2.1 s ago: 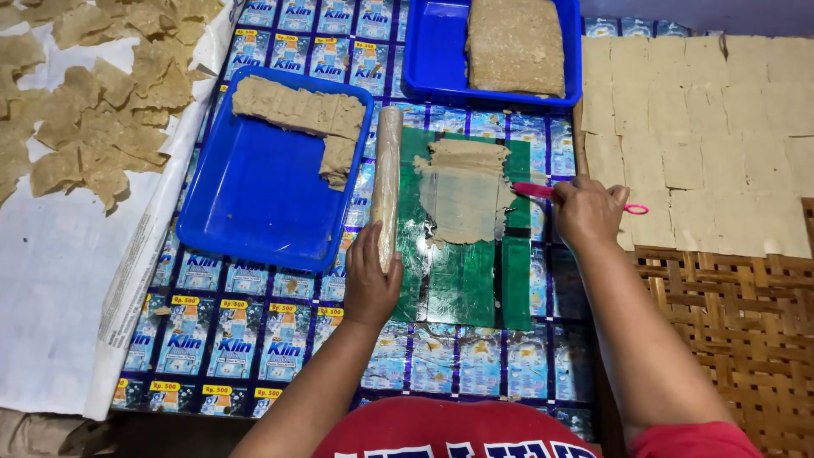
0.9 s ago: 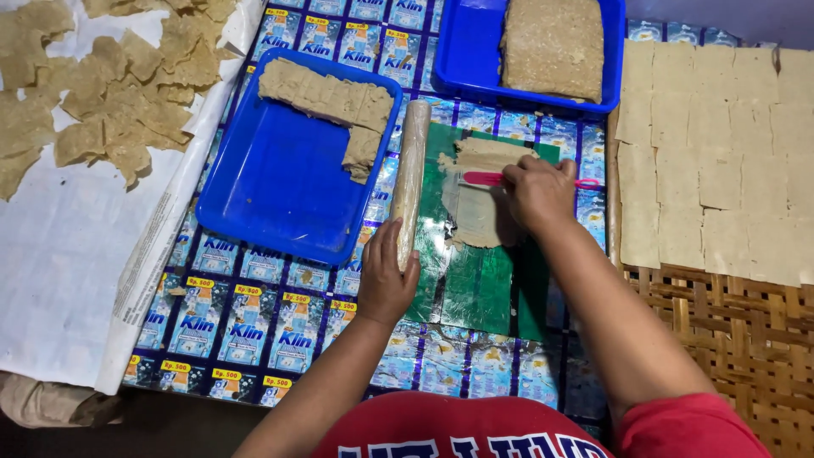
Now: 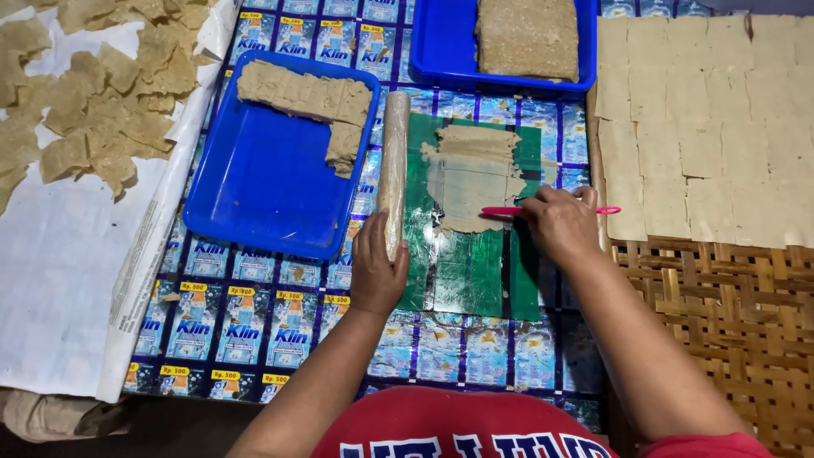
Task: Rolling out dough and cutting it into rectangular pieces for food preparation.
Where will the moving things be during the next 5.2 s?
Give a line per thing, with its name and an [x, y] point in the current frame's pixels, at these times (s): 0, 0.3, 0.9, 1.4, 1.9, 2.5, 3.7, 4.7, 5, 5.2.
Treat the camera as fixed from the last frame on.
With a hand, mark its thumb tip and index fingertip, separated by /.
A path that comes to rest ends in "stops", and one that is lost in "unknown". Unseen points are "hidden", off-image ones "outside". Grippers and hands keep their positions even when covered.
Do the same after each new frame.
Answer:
pink plastic spatula: [534, 211] [493, 208] [531, 247] [515, 242] [520, 219] [535, 259] [558, 217] [565, 220] stops
rectangular dough piece: [473, 191] [473, 191] [473, 191] [473, 191] [473, 191] [473, 191] [494, 153] [759, 322] outside outside
left hand: [403, 244]/[384, 212] [403, 244]/[382, 211] [404, 243]/[384, 210] [403, 245]/[383, 213] [403, 244]/[382, 211] [443, 248]/[422, 210] [467, 148]/[460, 143] [585, 301]/[587, 260] [591, 303]/[590, 262] [593, 303]/[592, 262]
right hand: [523, 217]/[525, 213] [477, 215]/[485, 212] [527, 246]/[539, 259] [515, 259]/[525, 263] [522, 235]/[530, 235] [550, 277]/[530, 249] [533, 214]/[532, 207] outside/[786, 314] outside outside

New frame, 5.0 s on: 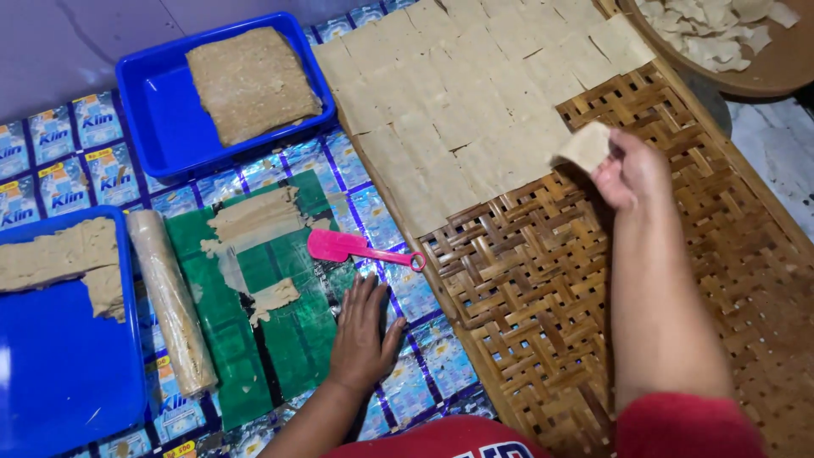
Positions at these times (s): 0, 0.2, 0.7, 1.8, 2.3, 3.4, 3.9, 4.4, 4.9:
plastic-wrapped rolling pin: [170, 300] [170, 300] [170, 300] [170, 300] [170, 300] [170, 300] [170, 300] [170, 300] [205, 293]
pink plastic spatula: [359, 251] [359, 251] [359, 251] [364, 238] [318, 274] [342, 174] [342, 209] [332, 240] [325, 344]
rectangular dough piece: [582, 148] [581, 96] [594, 115] [545, 147] stops
ragged dough sheet: [256, 220] [256, 220] [256, 220] [256, 220] [256, 220] [277, 217] [270, 226] [270, 236] [272, 224]
small dough scrap: [273, 299] [273, 299] [273, 299] [273, 299] [284, 278] hidden hidden hidden hidden
left hand: [402, 320]/[383, 284] [402, 320]/[384, 284] [402, 318]/[385, 283] [335, 319]/[317, 292] [292, 356]/[262, 328] [237, 228]/[231, 202] [236, 249]/[245, 224] [282, 263]/[264, 230] [221, 351]/[154, 327]
right hand: [617, 130]/[599, 130] [603, 95]/[605, 85] [617, 124]/[619, 116] [389, 248]/[365, 227] [324, 283]/[301, 277] [332, 180]/[346, 170] [344, 216]/[325, 202] [349, 254]/[317, 231] [315, 352]/[304, 330]

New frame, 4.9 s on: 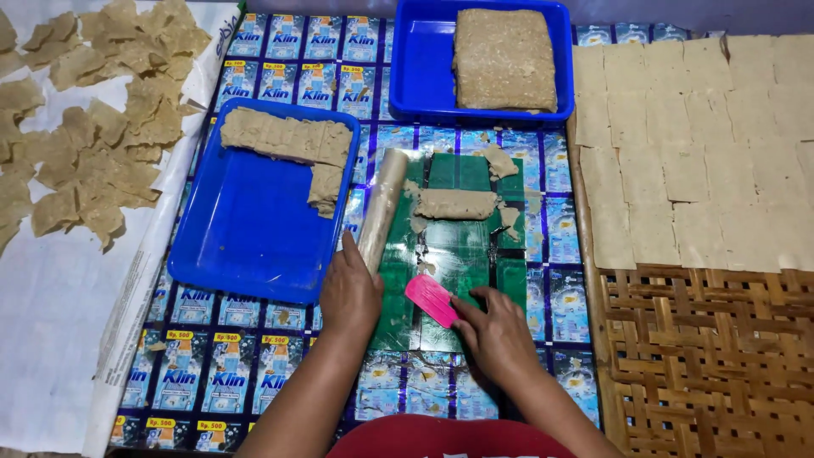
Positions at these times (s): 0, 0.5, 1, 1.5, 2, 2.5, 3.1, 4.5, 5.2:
plastic-wrapped rolling pin: [379, 221] [470, 206] [455, 210] [458, 205] [456, 212] [460, 191] [456, 204] [451, 230] [446, 259]
left hand: [375, 277]/[337, 231] [441, 228]/[450, 190] [422, 183]/[418, 187] [417, 168]/[415, 146] [425, 187]/[418, 186] [425, 148]/[418, 157] [418, 171]/[414, 143] [409, 196]/[404, 162] [418, 233]/[414, 193]
right hand: [459, 321]/[457, 296] [503, 180]/[512, 188] [493, 174]/[503, 189] [499, 164]/[502, 151] [497, 185]/[506, 194] [501, 148]/[507, 160] [502, 177]/[508, 144] [496, 193]/[500, 164] [478, 300]/[486, 260]

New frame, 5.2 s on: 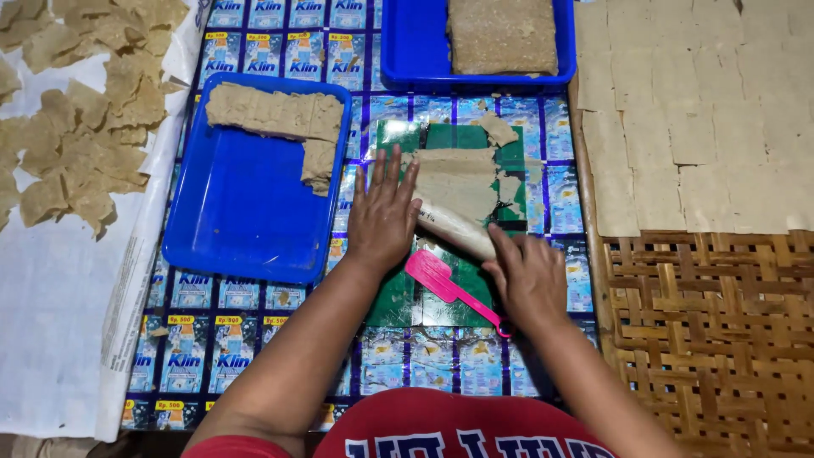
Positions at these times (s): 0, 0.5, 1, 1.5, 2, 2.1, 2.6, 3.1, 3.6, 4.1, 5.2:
plastic-wrapped rolling pin: [450, 226] [494, 251] [477, 196] [445, 198] [443, 208] [443, 197] [451, 169] [445, 212] [452, 230] [453, 169] [449, 235]
left hand: [419, 201]/[413, 159] [495, 186]/[507, 146] [436, 164]/[430, 121] [406, 181]/[399, 146] [407, 195]/[395, 162] [407, 175]/[395, 145] [409, 123]/[391, 82] [412, 209]/[401, 177] [413, 257]/[398, 217] [418, 132]/[404, 100] [411, 222]/[403, 206]
right hand: [482, 267]/[490, 227] [524, 285]/[525, 259] [523, 224]/[523, 188] [477, 177]/[500, 139] [474, 203]/[505, 165] [476, 180]/[505, 145] [476, 115]/[497, 74] [478, 207]/[504, 163] [480, 250]/[507, 203] [479, 129]/[496, 90] [510, 195]/[503, 188]

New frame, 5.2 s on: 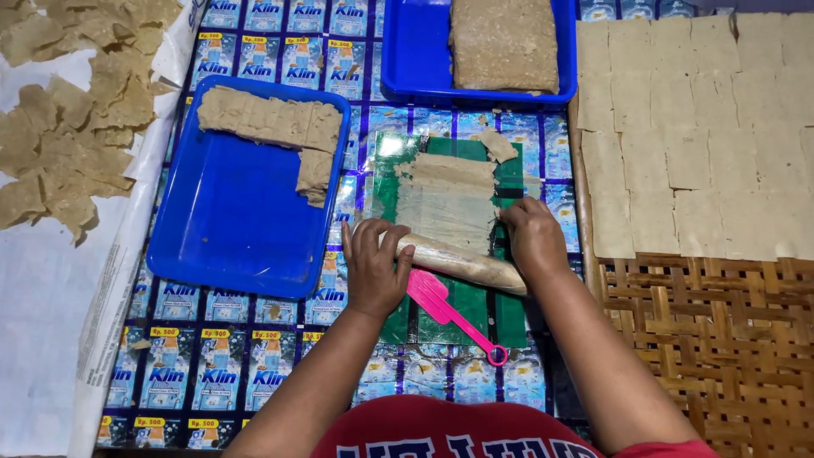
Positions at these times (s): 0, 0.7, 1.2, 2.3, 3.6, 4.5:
plastic-wrapped rolling pin: [450, 261] [448, 252] [461, 194] [464, 197] [386, 206] [391, 197]
pink plastic spatula: [449, 312] [449, 312] [449, 312] [449, 312] [483, 306] [500, 251]
left hand: [413, 246]/[405, 230] [431, 255]/[408, 203] [430, 134]/[397, 98] [427, 160]/[415, 129] [376, 268]/[346, 239] [381, 277]/[394, 255]
right hand: [509, 222]/[502, 214] [482, 259]/[494, 231] [507, 132]/[523, 115] [504, 162]/[517, 132] [478, 330]/[493, 330] [494, 265]/[508, 264]

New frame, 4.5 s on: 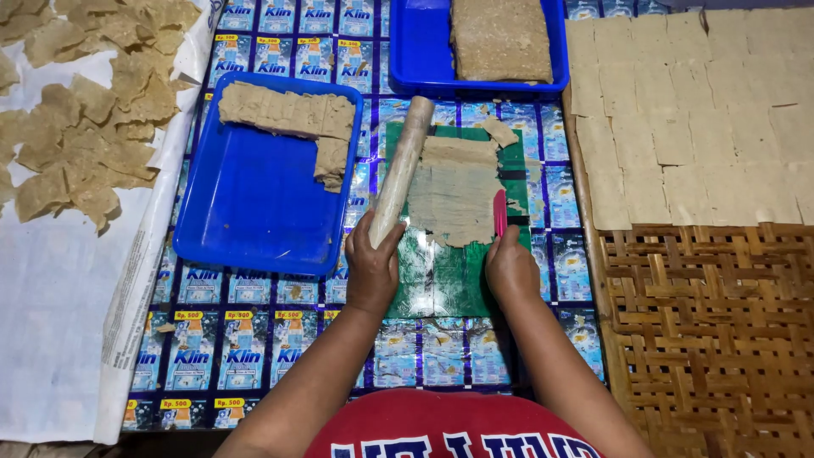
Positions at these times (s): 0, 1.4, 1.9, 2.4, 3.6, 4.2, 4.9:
pink plastic spatula: [500, 226] [445, 244] [440, 193] [544, 184] [507, 172] [484, 174] [524, 217]
left hand: [393, 249]/[404, 226] [394, 244]/[395, 218] [393, 240]/[395, 215] [389, 242]/[390, 216] [389, 243]/[390, 217] stops
right hand: [496, 238]/[509, 238] [440, 260]/[452, 259] [437, 205]/[449, 206] [548, 193]/[548, 182] [504, 173]/[503, 170] [478, 180]/[478, 172] [527, 220]/[519, 215]

